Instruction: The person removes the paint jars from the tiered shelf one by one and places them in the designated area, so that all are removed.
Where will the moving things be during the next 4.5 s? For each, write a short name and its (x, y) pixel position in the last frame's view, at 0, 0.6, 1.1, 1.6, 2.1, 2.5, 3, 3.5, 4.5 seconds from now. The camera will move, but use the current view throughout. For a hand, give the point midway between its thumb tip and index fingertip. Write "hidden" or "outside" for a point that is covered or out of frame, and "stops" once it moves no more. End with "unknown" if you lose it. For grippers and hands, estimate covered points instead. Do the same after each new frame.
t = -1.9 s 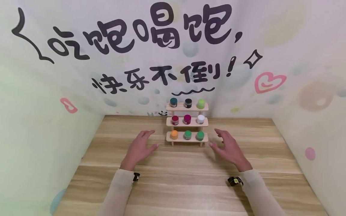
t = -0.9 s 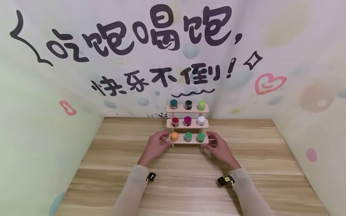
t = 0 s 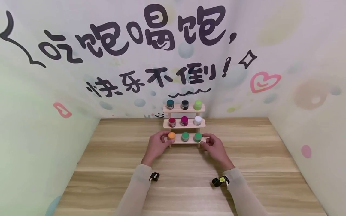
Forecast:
orange paint jar: (171, 137) (169, 137) (161, 135) (153, 133) (150, 129) stops
left hand: (172, 136) (170, 136) (162, 135) (154, 133) (150, 129) stops

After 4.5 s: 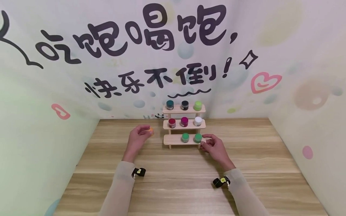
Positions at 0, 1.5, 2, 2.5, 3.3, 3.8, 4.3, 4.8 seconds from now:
green paint jar: (185, 137) (185, 137) (186, 137) (185, 138) (178, 136) (170, 135) (159, 134) (149, 133)
left hand: (150, 129) (182, 137) (185, 136) (185, 137) (179, 136) (171, 135) (160, 133) (150, 133)

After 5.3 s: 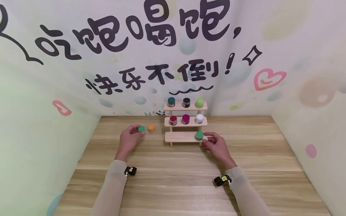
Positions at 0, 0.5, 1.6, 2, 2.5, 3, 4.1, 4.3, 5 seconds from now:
left hand: (143, 128) (138, 129) (138, 128) (136, 128) (142, 129) (155, 130) (180, 134) (185, 135) (198, 135)

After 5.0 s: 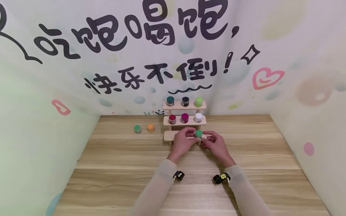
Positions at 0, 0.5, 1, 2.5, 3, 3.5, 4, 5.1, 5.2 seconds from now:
green paint jar: (198, 134) (199, 135) (196, 135) (164, 133) (148, 132) (136, 131) (130, 130) (124, 129) (123, 129)
left hand: (197, 133) (199, 134) (197, 135) (164, 132) (149, 132) (137, 130) (130, 129) (123, 128) (123, 128)

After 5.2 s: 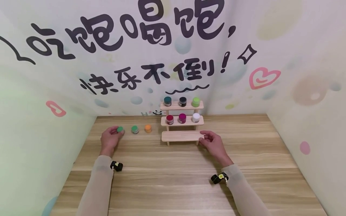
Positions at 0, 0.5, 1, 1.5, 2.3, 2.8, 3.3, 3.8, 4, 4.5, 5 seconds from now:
red paint jar: (170, 120) (170, 120) (170, 120) (170, 120) (170, 120) (170, 120) (170, 120) (170, 119) (169, 120) (164, 120) (154, 124)
left hand: (120, 129) (119, 129) (121, 125) (133, 123) (152, 121) (162, 120) (169, 119) (170, 119) (170, 119) (165, 120) (155, 123)

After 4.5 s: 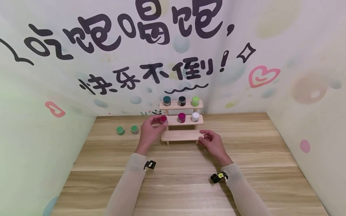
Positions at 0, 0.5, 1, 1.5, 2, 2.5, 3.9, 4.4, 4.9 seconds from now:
red paint jar: (163, 120) (153, 124) (147, 128) (145, 134) (145, 139) (146, 140) hidden hidden (146, 140)
left hand: (165, 120) (155, 123) (149, 127) (146, 133) (147, 138) (147, 139) (161, 123) (169, 120) (176, 119)

